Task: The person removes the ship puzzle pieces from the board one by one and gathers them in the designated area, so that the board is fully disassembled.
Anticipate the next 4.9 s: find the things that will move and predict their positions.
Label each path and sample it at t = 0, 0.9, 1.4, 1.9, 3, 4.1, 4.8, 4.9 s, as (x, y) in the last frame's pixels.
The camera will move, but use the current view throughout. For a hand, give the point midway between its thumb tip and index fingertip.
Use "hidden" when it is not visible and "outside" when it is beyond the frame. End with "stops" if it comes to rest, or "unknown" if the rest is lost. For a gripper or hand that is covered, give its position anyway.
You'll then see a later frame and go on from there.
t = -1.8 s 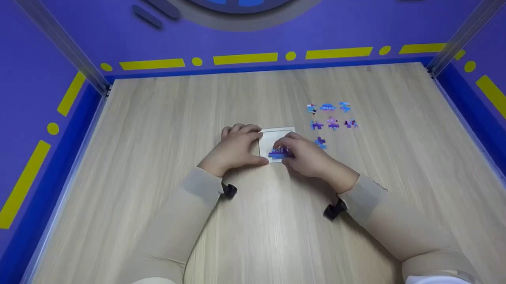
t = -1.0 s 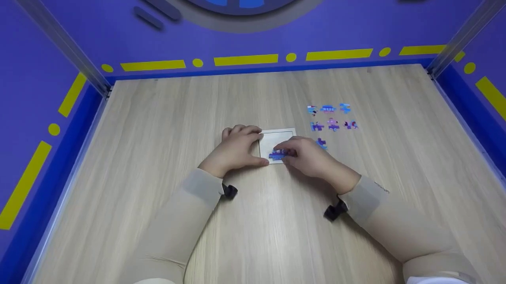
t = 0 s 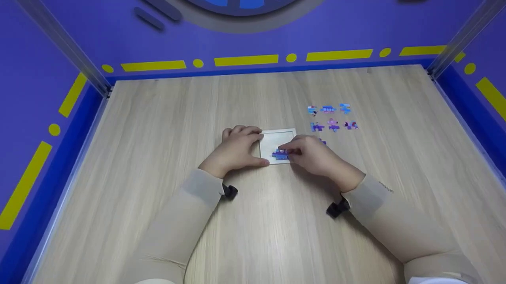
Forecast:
wide blue and purple puzzle edge piece: (281, 155) (295, 145) (322, 135) (337, 134) (340, 142) stops
right hand: (287, 155) (302, 146) (332, 136) (347, 135) (350, 143) (325, 129) (297, 152) (296, 153)

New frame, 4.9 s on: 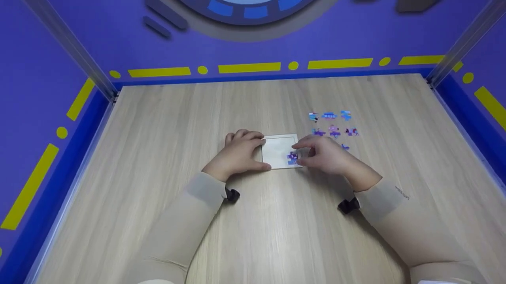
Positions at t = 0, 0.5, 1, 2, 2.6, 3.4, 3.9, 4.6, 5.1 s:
purple and blue puzzle corner piece: (293, 158) (293, 159) (292, 160) (292, 159) (295, 159) (300, 161) (306, 158) (334, 143) (355, 137)
right hand: (298, 159) (295, 164) (294, 164) (296, 165) (296, 165) (302, 165) (311, 161) (335, 148) (353, 142)

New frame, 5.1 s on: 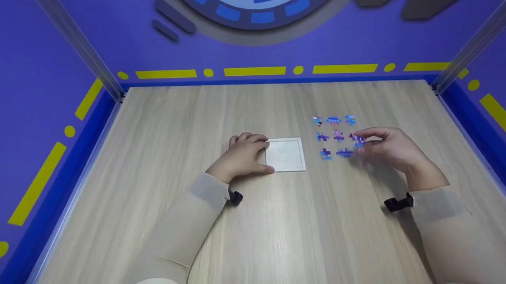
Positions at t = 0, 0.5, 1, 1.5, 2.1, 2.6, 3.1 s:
right hand: (357, 147) (364, 142) (366, 144) (367, 150) stops

